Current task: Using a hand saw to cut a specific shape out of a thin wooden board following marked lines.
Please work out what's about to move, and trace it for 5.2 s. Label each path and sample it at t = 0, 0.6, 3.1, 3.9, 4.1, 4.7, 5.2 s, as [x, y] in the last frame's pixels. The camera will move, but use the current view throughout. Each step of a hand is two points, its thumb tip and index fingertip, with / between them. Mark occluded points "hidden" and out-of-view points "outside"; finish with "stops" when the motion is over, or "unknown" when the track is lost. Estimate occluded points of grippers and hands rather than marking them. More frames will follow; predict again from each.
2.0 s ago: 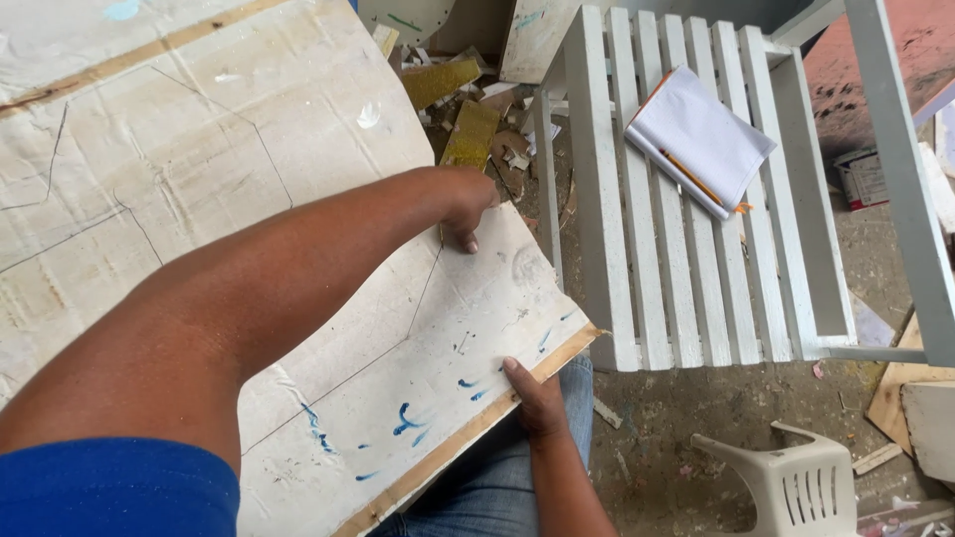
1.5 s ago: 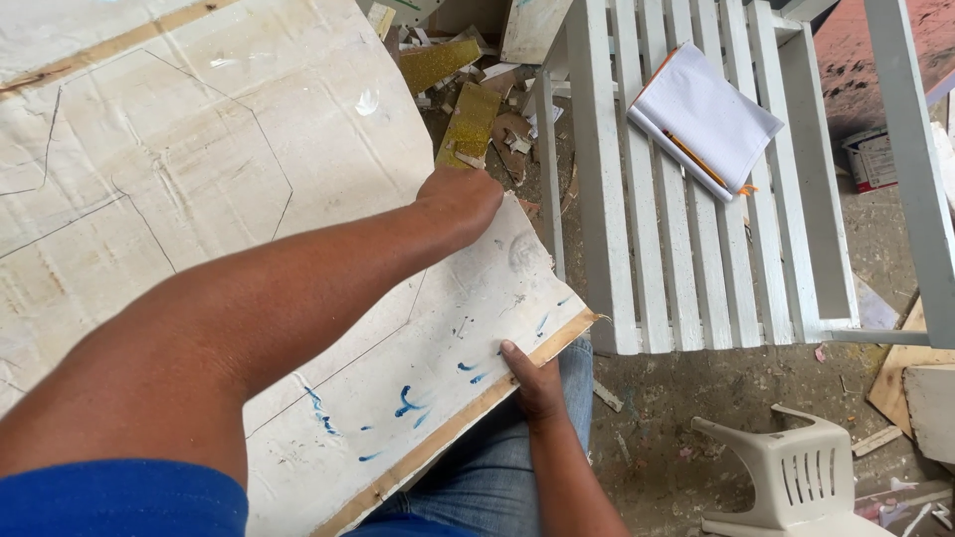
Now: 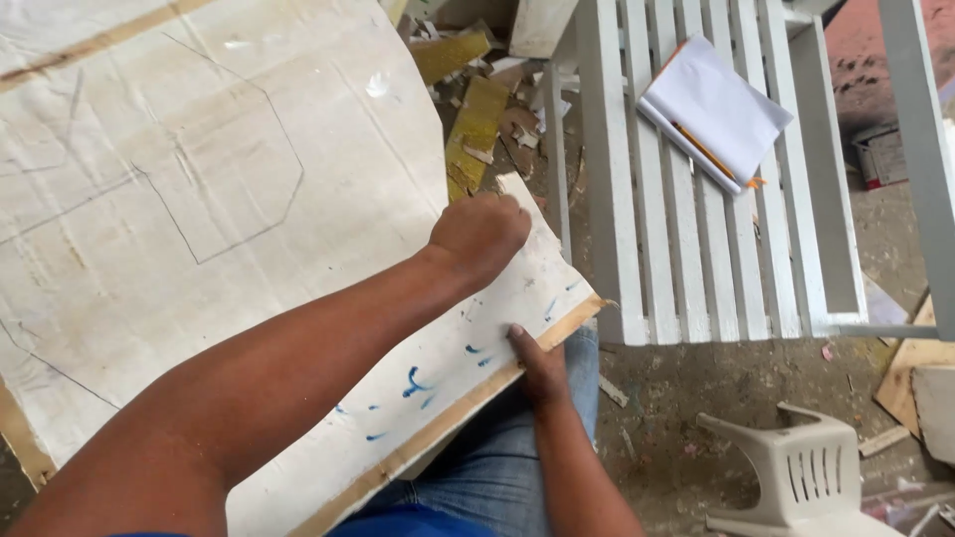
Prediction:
large white wooden board with marked lines: [201, 201] [213, 188] [177, 196] [193, 184] [192, 170] [212, 179] [202, 178]
left hand: [504, 225]/[500, 235] [517, 221]/[519, 191] unknown
right hand: [509, 324]/[526, 299] [513, 329]/[531, 301] [500, 270]/[514, 270] [521, 225]/[527, 217] [520, 215]/[527, 208] [537, 234]/[533, 245] [527, 250]/[528, 247]

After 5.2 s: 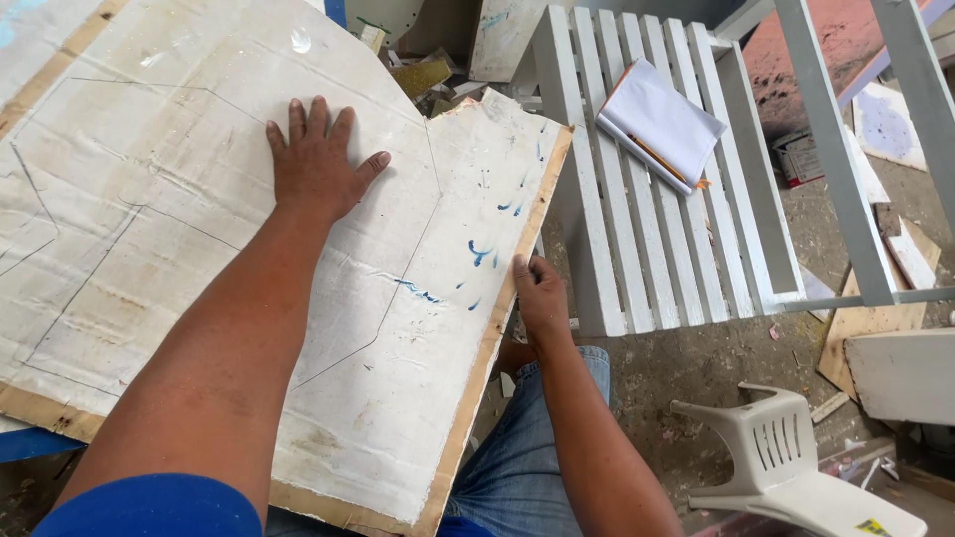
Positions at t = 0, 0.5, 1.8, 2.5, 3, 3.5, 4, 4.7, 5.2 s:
hand saw with blue handle: hidden [629, 295] [474, 232] [446, 146] [452, 185] [439, 131] [446, 114] [431, 120] [431, 117]
left hand: [384, 151]/[347, 109] [386, 163]/[346, 112] [391, 167]/[369, 111] [393, 168]/[373, 113] [393, 167]/[371, 112] stops
right hand: [517, 255]/[516, 252] [598, 431]/[654, 374] [492, 325]/[510, 269] [460, 204]/[478, 159] [465, 255]/[482, 206] [454, 190]/[469, 145] [455, 167]/[470, 118] [446, 174]/[457, 123] [445, 173]/[453, 121]

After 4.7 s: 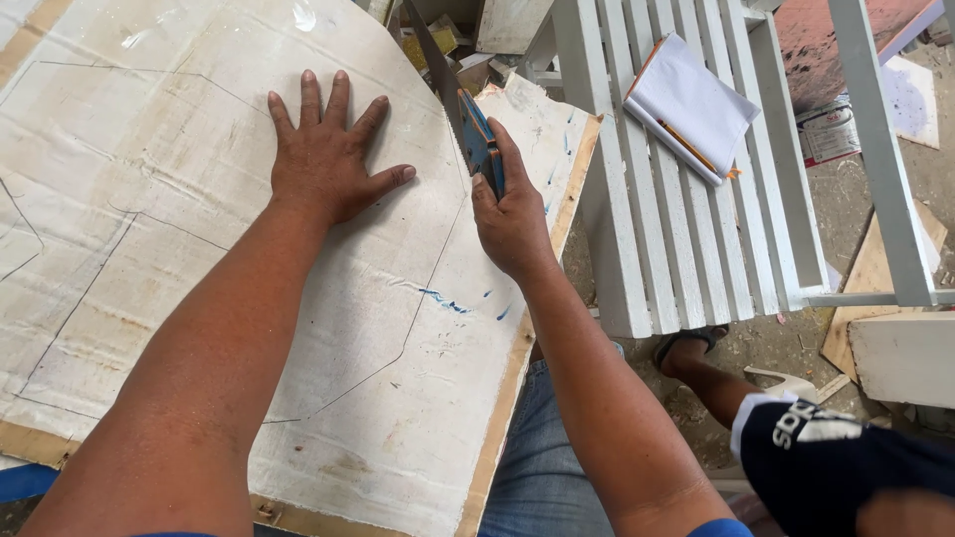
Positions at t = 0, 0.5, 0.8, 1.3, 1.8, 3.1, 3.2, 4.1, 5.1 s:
hand saw with blue handle: [463, 116] [463, 114] [480, 159] [518, 252] [475, 151] [465, 120] [478, 153] [486, 160] [484, 148]
right hand: [479, 178]/[491, 119] [478, 177]/[487, 117] [496, 231]/[506, 172] [542, 333]/[558, 270] [489, 212]/[503, 154] [485, 194]/[486, 126] [498, 240]/[501, 173] [501, 235]/[508, 173] [502, 229]/[506, 164]

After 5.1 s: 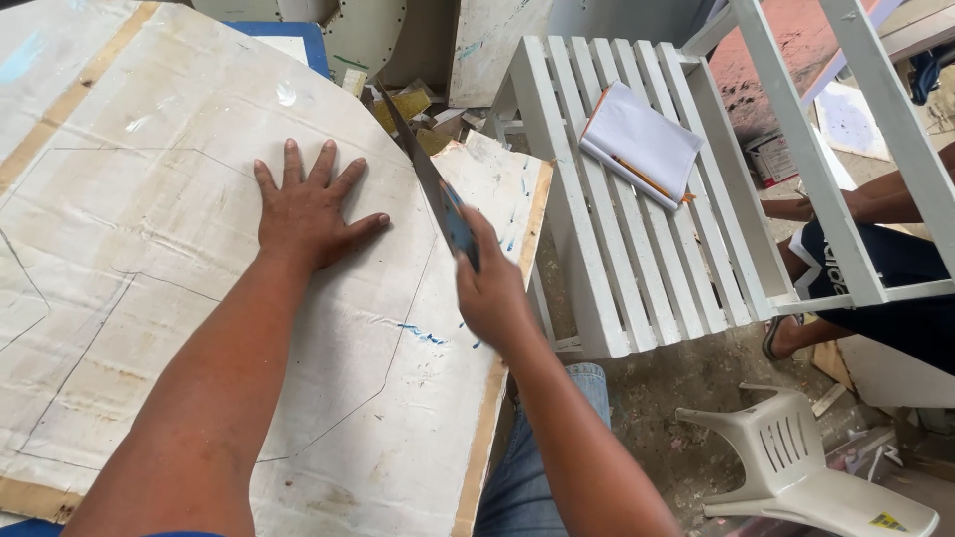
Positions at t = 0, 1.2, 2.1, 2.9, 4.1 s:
hand saw with blue handle: [440, 194] [433, 171] [423, 164] stops
left hand: [388, 213]/[363, 163] [395, 220]/[365, 168] stops
right hand: [462, 263]/[461, 206] [456, 226]/[458, 180] [449, 224]/[448, 176] [445, 235]/[447, 185] [444, 218]/[447, 166]

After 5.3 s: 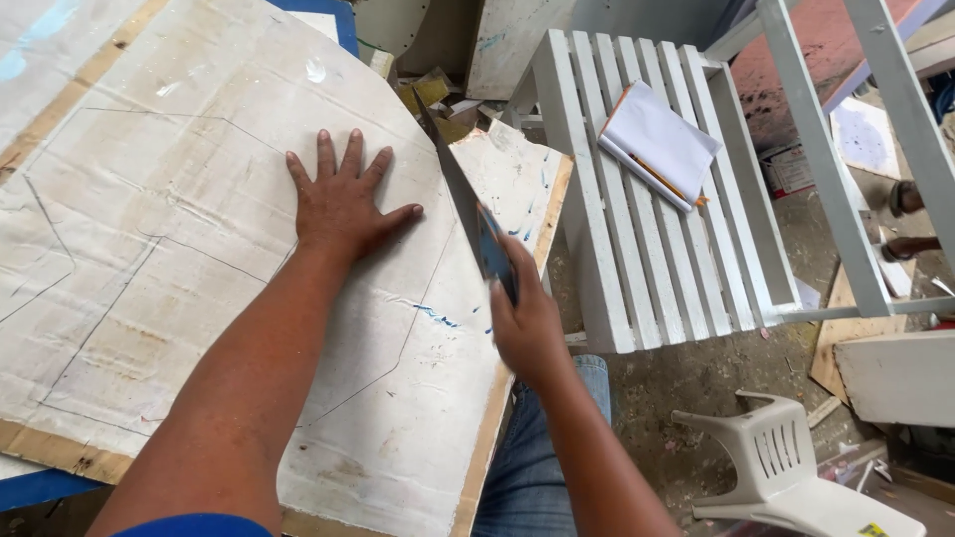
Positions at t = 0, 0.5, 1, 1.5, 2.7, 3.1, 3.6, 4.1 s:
hand saw with blue handle: [475, 221] [485, 251] [463, 194] [488, 255] [448, 157] [481, 247] [470, 213] [489, 250]
right hand: [494, 287]/[499, 238] [508, 325]/[513, 277] [484, 260]/[488, 207] [514, 337]/[519, 283] [471, 217]/[481, 175] [502, 328]/[506, 280] [496, 282]/[501, 234] [513, 325]/[517, 274]

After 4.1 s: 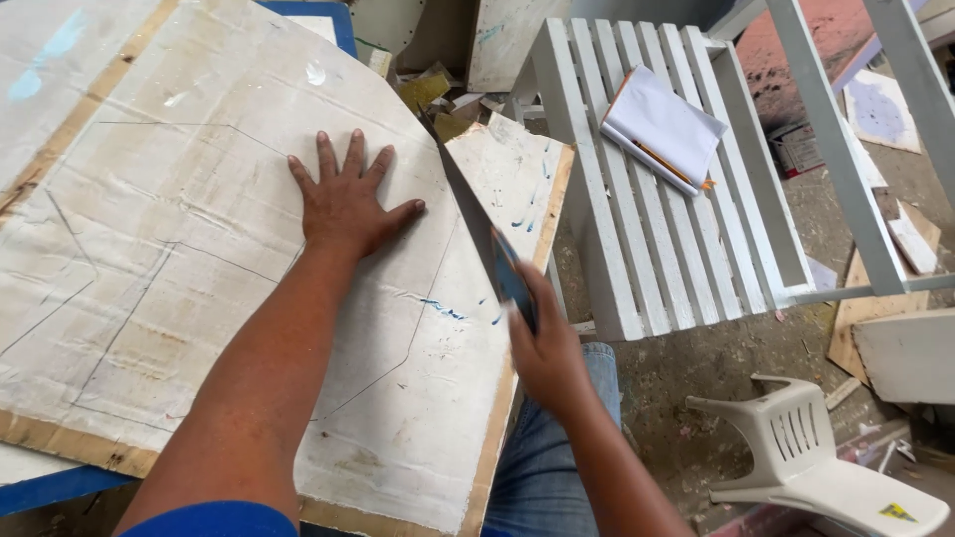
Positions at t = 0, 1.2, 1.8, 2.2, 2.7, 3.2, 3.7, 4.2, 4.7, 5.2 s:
hand saw with blue handle: [489, 242] [530, 333] [446, 153] [529, 332] [445, 154] [534, 345] [440, 153] [540, 356] [448, 156] [540, 353]
right hand: [515, 314]/[518, 264] [574, 441]/[581, 383] [472, 210]/[474, 166] [572, 435]/[577, 377] [467, 200]/[471, 154] [576, 455]/[580, 390] [462, 198]/[467, 152] [585, 464]/[594, 406] [465, 193]/[471, 149] [584, 454]/[591, 420]

